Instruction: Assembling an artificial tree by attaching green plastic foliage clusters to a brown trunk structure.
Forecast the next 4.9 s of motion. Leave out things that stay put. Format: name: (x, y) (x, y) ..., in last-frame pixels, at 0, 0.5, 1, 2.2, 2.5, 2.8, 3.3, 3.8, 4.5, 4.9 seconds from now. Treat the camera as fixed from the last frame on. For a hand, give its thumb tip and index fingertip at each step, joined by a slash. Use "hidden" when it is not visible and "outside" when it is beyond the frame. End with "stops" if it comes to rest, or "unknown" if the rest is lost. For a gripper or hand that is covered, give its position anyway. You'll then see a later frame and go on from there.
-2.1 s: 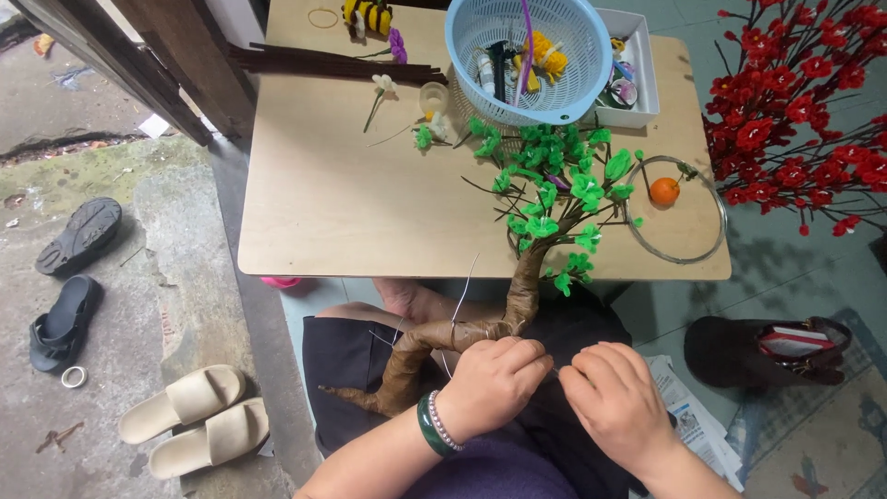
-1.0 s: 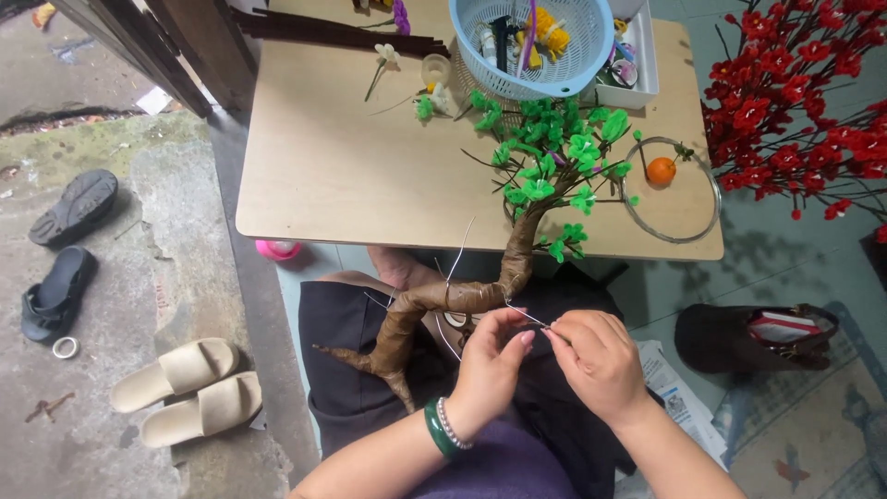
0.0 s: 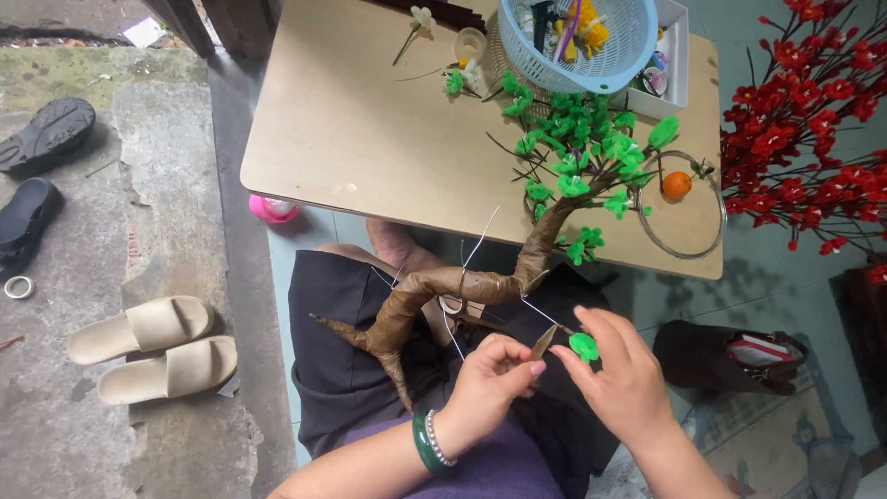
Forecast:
green pipe-cleaner flower sprig: (583, 347) (579, 349) (580, 340) (571, 336) (566, 339) (573, 343) (572, 334) (572, 335) (577, 341) (578, 354)
left hand: (541, 367)/(532, 363) (522, 394)/(525, 366) (490, 408)/(490, 414) (532, 340)/(529, 319) (530, 345)/(538, 339) (530, 332)/(533, 334) (551, 330)/(558, 317) (555, 332)/(560, 319) (561, 330)/(571, 320) (552, 342)/(540, 315)
right hand: (559, 348)/(579, 314) (565, 342)/(568, 339) (564, 333)/(568, 328) (559, 335)/(563, 323) (562, 336)/(561, 324) (561, 339)/(567, 324) (574, 312)/(573, 319) (572, 339)/(574, 328) (554, 358)/(586, 317) (542, 355)/(550, 329)

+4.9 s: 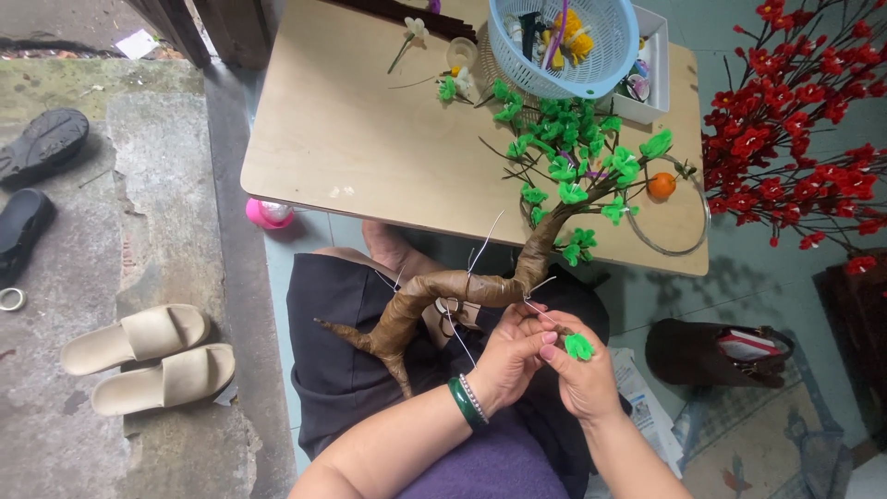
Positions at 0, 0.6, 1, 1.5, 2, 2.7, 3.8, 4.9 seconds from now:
brown artificial tree with green blossoms: (510, 290) (510, 267) (530, 247) (532, 229) (540, 224) (532, 268) (512, 254) (515, 251)
green pipe-cleaner flower sprig: (578, 347) (545, 317) (538, 285) (523, 258) (541, 257) (573, 342) (561, 318) (557, 314)
left hand: (553, 336)/(540, 310) (473, 351)/(489, 328) (502, 272)/(525, 258) (512, 238)/(515, 237) (521, 241)/(515, 239) (550, 319)/(556, 301) (515, 296)/(536, 301) (537, 300)/(532, 296)
right hand: (543, 349)/(551, 324) (512, 311)/(509, 302) (511, 284)/(512, 276) (512, 253)/(513, 264) (537, 239)/(529, 243) (593, 302)/(580, 294) (553, 331)/(555, 333) (530, 323)/(534, 292)

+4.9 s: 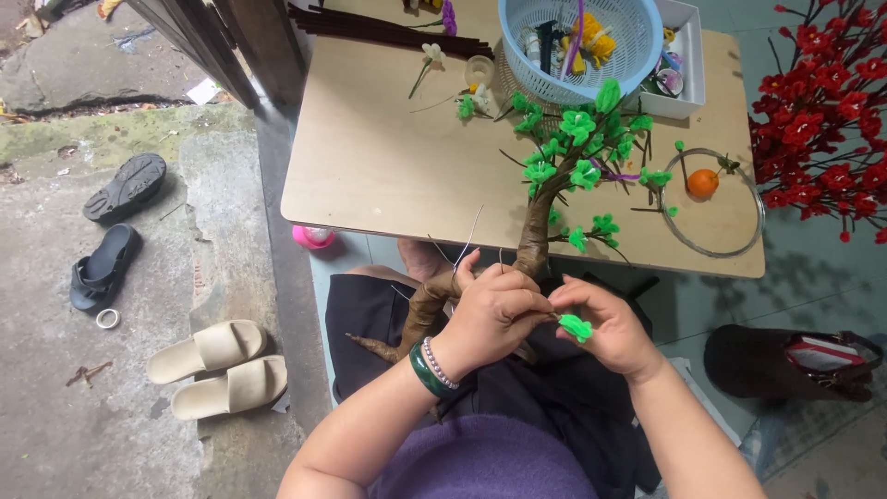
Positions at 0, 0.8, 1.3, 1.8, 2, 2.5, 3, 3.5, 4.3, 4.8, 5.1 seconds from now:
brown artificial tree with green blossoms: (528, 266) (531, 269) (533, 273) (533, 268) (531, 268) (518, 260) (517, 261) (519, 254) (542, 241) (572, 245) (558, 299)
green pipe-cleaner flower sprig: (575, 327) (572, 336) (587, 329) (585, 323) (589, 322) (578, 309) (574, 314) (571, 309) (494, 282) (551, 311) (620, 367)
left hand: (552, 315)/(547, 310) (547, 324)/(545, 317) (556, 322)/(555, 309) (552, 311)/(556, 315) (552, 311)/(558, 314) (534, 299)/(552, 302) (537, 305)/(544, 303) (530, 294)/(531, 293) (497, 301)/(488, 273) (525, 314)/(532, 311) (542, 354)/(559, 339)
right hand: (550, 336)/(552, 306) (569, 330)/(570, 324) (595, 278)/(588, 278) (617, 291)/(607, 300) (649, 320)/(629, 298) (594, 330)/(588, 311) (539, 319)/(545, 297) (537, 304)/(546, 301) (483, 291)/(484, 296) (542, 300)/(531, 301) (585, 316)/(565, 316)

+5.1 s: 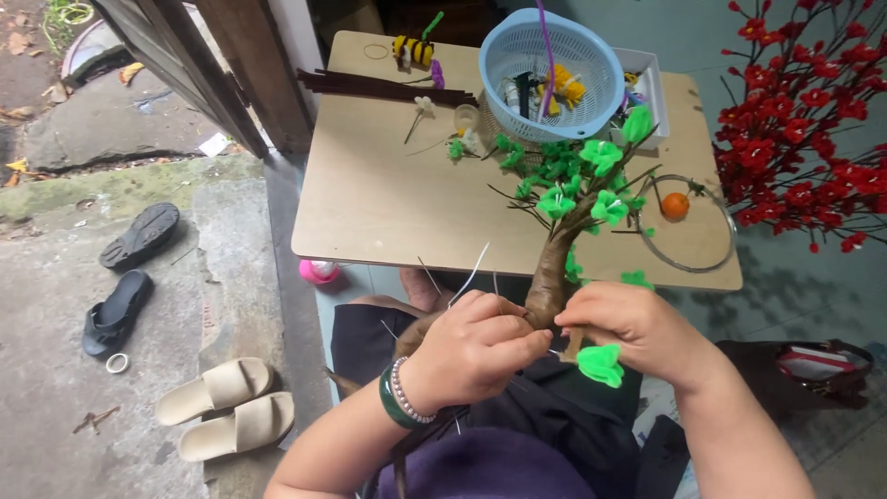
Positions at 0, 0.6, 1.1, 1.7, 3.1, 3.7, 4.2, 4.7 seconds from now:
brown artificial tree with green blossoms: (541, 308) (463, 276) (469, 243) (509, 274) (546, 313) (529, 330) (507, 312) (515, 315)
green pipe-cleaner flower sprig: (599, 365) (535, 328) (550, 287) (555, 290) (582, 367) (581, 400) (560, 330) (560, 331)
left hand: (529, 356)/(545, 345) (504, 331)/(493, 316) (486, 289)/(493, 275) (488, 302)/(536, 285) (532, 340)/(561, 345) (525, 377)/(552, 372) (496, 346)/(541, 328) (509, 347)/(551, 331)
right hand: (570, 326)/(553, 328) (566, 341)/(564, 344) (495, 332)/(498, 335) (504, 348)/(505, 325) (557, 343)/(553, 332) (593, 352)/(572, 331) (560, 410)/(586, 412) (533, 345)/(533, 337)

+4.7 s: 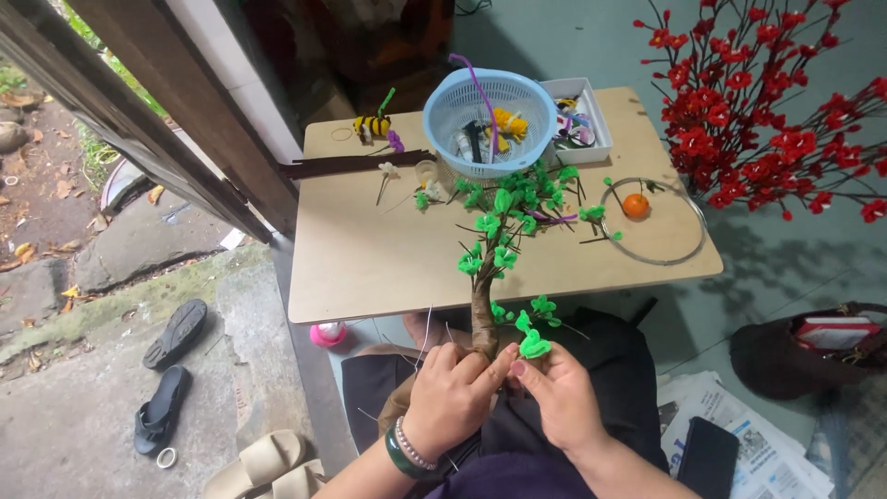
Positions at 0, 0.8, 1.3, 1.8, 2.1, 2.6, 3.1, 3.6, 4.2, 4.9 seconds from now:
brown artificial tree with green blossoms: (484, 338) (495, 348) (492, 352) (491, 351) (489, 351) (492, 352) (494, 356) (496, 351) (489, 312) (488, 319)
green pipe-cleaner flower sprig: (534, 345) (528, 375) (511, 393) (518, 391) (509, 394) (509, 393) (510, 398) (514, 382) (486, 351) (484, 348)
left hand: (486, 370)/(516, 346) (477, 377)/(512, 368) (503, 395)/(505, 379) (500, 389)/(499, 377) (497, 386)/(497, 375) (497, 389)/(495, 377) (497, 390)/(497, 382) (497, 383)/(494, 375) (473, 352)/(457, 350) (473, 358)/(459, 357)
right hand: (515, 363)/(515, 357) (515, 382)/(514, 379) (509, 393)/(501, 358) (515, 408)/(526, 403) (506, 412)/(504, 405) (514, 407)/(517, 402) (527, 404)/(522, 376) (532, 398)/(524, 388) (476, 364)/(478, 346) (477, 356)/(481, 360)

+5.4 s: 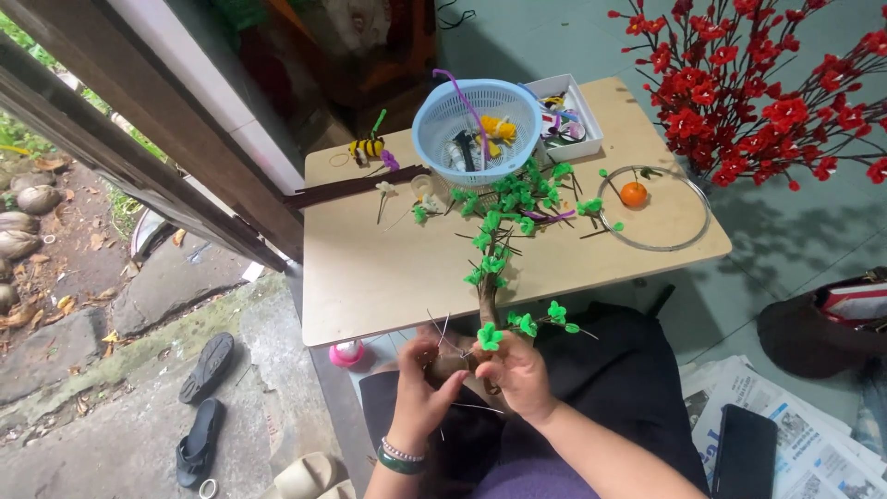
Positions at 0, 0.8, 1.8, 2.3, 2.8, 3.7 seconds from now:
brown artificial tree with green blossoms: (488, 319) (400, 257) (386, 196) (386, 202) (385, 208) (382, 216)
green pipe-cleaner flower sprig: (489, 337) (461, 349) (419, 266) (425, 258) (426, 259) (442, 248)
roll of brown floral tape: hidden hidden (461, 320) (472, 333) (471, 338) (471, 357)
left hand: (464, 372)/(435, 346) (387, 324)/(376, 278) (367, 273)/(349, 263) (402, 247)/(411, 238) (409, 258)/(410, 252) (415, 243)/(414, 238)
right hand: (478, 367)/(481, 346) (441, 343)/(419, 320) (419, 246)/(398, 241) (426, 259)/(420, 255) (425, 246)/(414, 248) (436, 252)/(427, 255)

